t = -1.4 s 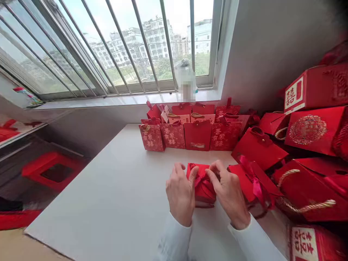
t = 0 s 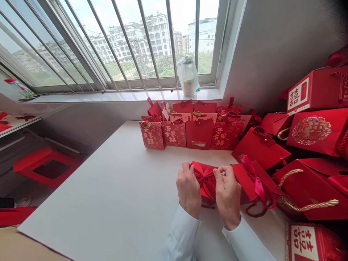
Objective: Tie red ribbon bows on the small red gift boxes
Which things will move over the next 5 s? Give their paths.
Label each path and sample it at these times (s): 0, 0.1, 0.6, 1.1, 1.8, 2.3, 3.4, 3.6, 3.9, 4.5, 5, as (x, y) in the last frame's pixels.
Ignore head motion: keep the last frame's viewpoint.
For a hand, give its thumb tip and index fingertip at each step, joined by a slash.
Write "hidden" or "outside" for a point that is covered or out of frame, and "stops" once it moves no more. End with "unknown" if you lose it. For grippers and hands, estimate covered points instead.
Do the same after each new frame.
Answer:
left hand: (190, 166)/(194, 171) (190, 166)/(194, 171) (190, 166)/(195, 172) (191, 165)/(195, 173) (205, 173)/(196, 161) (204, 172)/(206, 170) (205, 175)/(205, 176) (204, 175)/(205, 177) (204, 174)/(205, 176) (194, 162)/(196, 167) (192, 162)/(194, 167)
right hand: (217, 169)/(218, 176) (216, 169)/(218, 176) (216, 168)/(217, 177) (213, 168)/(217, 175) (214, 166)/(216, 174) (217, 171)/(217, 162) (219, 172)/(216, 161) (221, 173)/(218, 160) (219, 172)/(213, 163) (220, 171)/(214, 169) (224, 173)/(217, 173)

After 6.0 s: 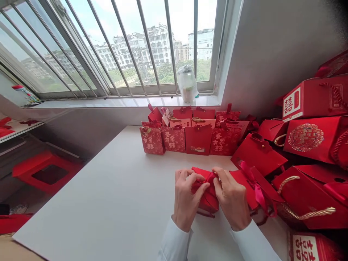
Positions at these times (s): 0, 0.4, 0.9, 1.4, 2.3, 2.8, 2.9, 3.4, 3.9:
small plain red gift box with ribbon: (207, 191) (206, 190) (206, 189) (203, 191) (200, 194) (201, 193) (201, 194) (202, 194) (204, 192)
left hand: (203, 181)/(204, 182) (202, 181)/(204, 183) (203, 182)/(204, 185) (193, 168)/(192, 172) (194, 173)/(194, 171) (197, 176)/(197, 170) (196, 174)/(198, 169) (194, 171)/(198, 170) (195, 169)/(197, 173)
right hand: (218, 176)/(211, 169) (219, 176)/(212, 179) (219, 176)/(215, 176) (215, 180)/(216, 169) (202, 172)/(199, 171) (205, 170)/(201, 175) (206, 170)/(201, 176) (206, 172)/(200, 174) (213, 176)/(214, 167)

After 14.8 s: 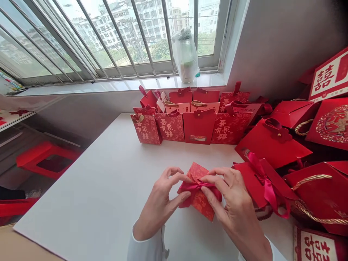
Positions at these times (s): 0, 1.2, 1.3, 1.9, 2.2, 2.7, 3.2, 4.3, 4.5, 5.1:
left hand: (189, 189)/(193, 186) (190, 174)/(190, 177) (191, 175)/(191, 177) (179, 173)/(183, 171) (178, 173)/(179, 176) (182, 175)/(186, 168) (184, 172)/(186, 168) (184, 170)/(191, 175) (184, 170)/(191, 175) (181, 174)/(191, 171)
right hand: (209, 186)/(203, 182) (204, 186)/(202, 181) (203, 184)/(202, 178) (199, 185)/(197, 183) (197, 183)/(195, 187) (199, 187)/(196, 187) (201, 190)/(198, 191) (223, 175)/(215, 175) (218, 172)/(211, 171) (214, 241)/(202, 236)

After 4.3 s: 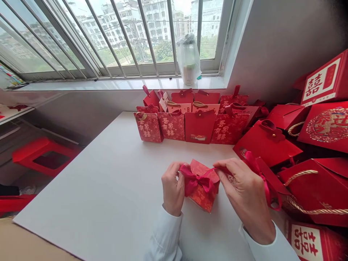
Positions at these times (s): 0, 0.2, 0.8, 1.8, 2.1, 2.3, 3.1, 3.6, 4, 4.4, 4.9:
left hand: (185, 165)/(191, 171) (185, 166)/(191, 171) (182, 169)/(191, 168) (195, 194)/(205, 196) (194, 195)/(204, 196) (194, 196)/(204, 198) (196, 199)/(205, 203) (200, 203)/(209, 204) (188, 169)/(188, 177) (192, 168)/(190, 178) (202, 183)/(209, 187)
right hand: (221, 170)/(214, 169) (217, 166)/(211, 166) (212, 228)/(201, 224) (208, 168)/(209, 177) (208, 162)/(216, 178) (201, 166)/(214, 177) (205, 179)/(222, 193) (203, 163)/(216, 175) (205, 173)/(211, 179) (209, 172)/(207, 166) (210, 171)/(208, 164)

